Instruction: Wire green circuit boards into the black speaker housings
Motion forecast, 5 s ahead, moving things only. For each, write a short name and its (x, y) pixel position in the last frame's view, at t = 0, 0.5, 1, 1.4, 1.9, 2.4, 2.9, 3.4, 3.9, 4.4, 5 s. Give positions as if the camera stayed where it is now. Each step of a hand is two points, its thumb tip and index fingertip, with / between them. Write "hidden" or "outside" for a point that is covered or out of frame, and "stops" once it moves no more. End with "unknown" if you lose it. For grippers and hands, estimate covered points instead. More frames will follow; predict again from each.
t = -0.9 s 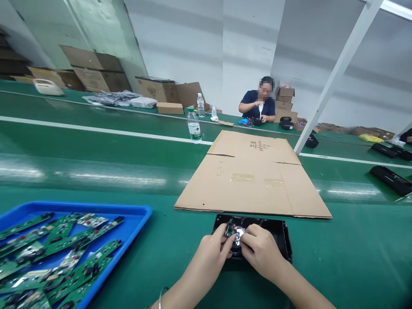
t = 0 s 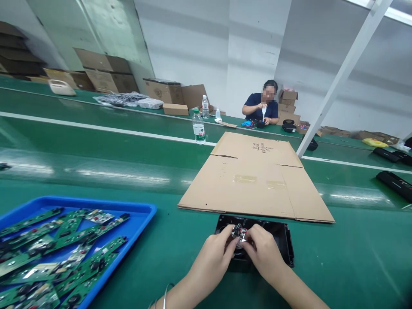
black speaker housing: (254, 243) (254, 243) (254, 243) (251, 242) (361, 239) outside outside stops
green circuit board: (236, 232) (235, 234) (234, 230) (237, 226) (352, 203) (411, 239) outside outside outside outside hidden
black speaker housing: (259, 124) (259, 124) (259, 124) (259, 124) (259, 124) (259, 124) (259, 124) (259, 124) (259, 124) (259, 124) (253, 173)
left hand: (238, 237)/(241, 243) (240, 237)/(245, 238) (239, 236)/(242, 238) (235, 225)/(234, 221) (227, 222)/(231, 210) (227, 225)/(230, 210) (231, 227)/(232, 211) (231, 227)/(232, 210) (230, 228)/(231, 211) (231, 227)/(234, 211) (234, 230)/(237, 210)
right hand: (244, 240)/(243, 242) (244, 242)/(239, 237) (243, 246)/(240, 234) (254, 271)/(247, 222) (347, 234)/(350, 218) (389, 250)/(404, 248) (294, 215)/(301, 207) (295, 214)/(302, 206) (294, 214)/(301, 206) (287, 207)/(290, 201) (250, 178)/(252, 176)

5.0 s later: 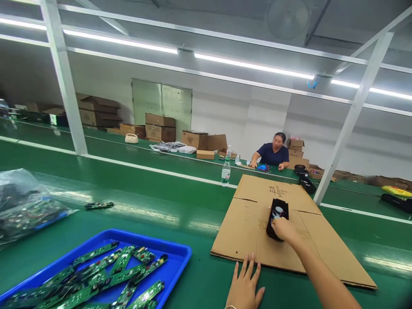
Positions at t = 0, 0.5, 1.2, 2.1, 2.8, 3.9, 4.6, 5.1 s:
black speaker housing: (278, 219) (283, 253) outside outside outside outside outside outside
green circuit board: hidden hidden hidden (248, 275) (247, 287) (250, 288) (247, 296) (272, 287)
left hand: (261, 291)/(261, 263) (253, 271)/(254, 255) (163, 260)/(160, 258) (252, 285)/(250, 255) (254, 280)/(255, 258) (261, 290)/(264, 277) (254, 308)/(253, 287) (278, 298)/(277, 284)
right hand: (273, 224)/(274, 222) (294, 256)/(292, 260) outside (257, 278)/(251, 282) (261, 281)/(253, 291) (259, 288)/(252, 302) (296, 285)/(287, 284) outside/(290, 304)

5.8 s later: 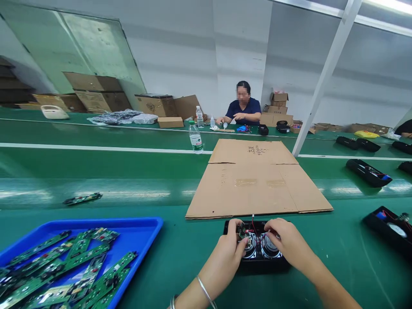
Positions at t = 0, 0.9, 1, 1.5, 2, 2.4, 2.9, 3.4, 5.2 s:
left hand: (245, 237)/(245, 227) (243, 232)/(242, 224) (243, 232)/(243, 224) (245, 240)/(251, 230) (246, 238)/(254, 233) (239, 232)/(245, 221) (238, 232)/(243, 220) (244, 233)/(246, 220) (244, 234)/(245, 222)
right hand: (268, 232)/(263, 234) (258, 231)/(253, 235) (255, 234)/(251, 239) (254, 240)/(254, 249) (255, 239)/(252, 240) (252, 234)/(249, 232) (253, 237)/(250, 244) (252, 238)/(251, 246) (271, 273)/(259, 222)

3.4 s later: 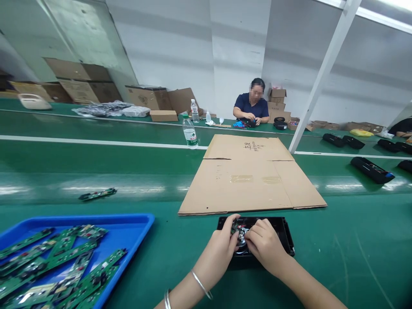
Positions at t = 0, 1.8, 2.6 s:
black speaker housing: (255, 242) (254, 241) (389, 238)
left hand: (238, 230)/(240, 216) (239, 230)/(240, 218) (236, 223)/(234, 226)
right hand: (246, 234)/(245, 242) (265, 268)/(254, 218) (383, 240)/(400, 227)

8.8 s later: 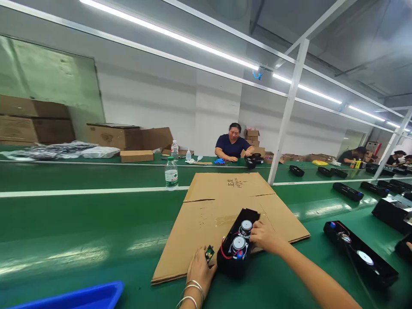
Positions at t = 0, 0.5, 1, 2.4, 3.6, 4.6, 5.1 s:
black speaker housing: (239, 242) (262, 291) (264, 283) stops
green circuit board: (209, 254) (203, 246) (213, 249) (222, 278) (228, 271) (232, 273) (228, 270)
left hand: (211, 263)/(207, 248) (214, 248)/(212, 244) (220, 255)/(216, 254) (232, 292)/(230, 256) (241, 284)/(236, 256) (233, 278)/(242, 245) (226, 276)/(238, 252)
right hand: (250, 246)/(251, 245) outside/(251, 300) (234, 251)/(230, 251) (233, 272)/(233, 281) (235, 266)/(237, 274) (236, 260)/(235, 270) (244, 294)/(235, 267)

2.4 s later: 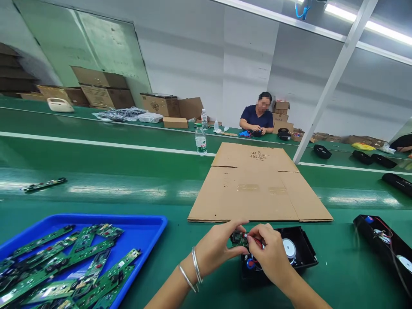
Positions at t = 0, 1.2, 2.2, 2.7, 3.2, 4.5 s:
black speaker housing: (280, 255) (280, 255) (280, 255) (278, 257) (263, 249) (263, 250)
green circuit board: (239, 239) (245, 236) (249, 239) (245, 236) (248, 275) (243, 230)
left hand: (247, 253)/(248, 223) (256, 250)/(253, 225) (249, 243)/(260, 218) (243, 240)/(256, 222) (251, 266)/(250, 265) (244, 233)/(245, 225)
right hand: (250, 237)/(249, 245) (252, 234)/(253, 241) (254, 229)/(252, 236) (258, 259)/(252, 234) (254, 275)/(254, 242) (260, 233)/(256, 237)

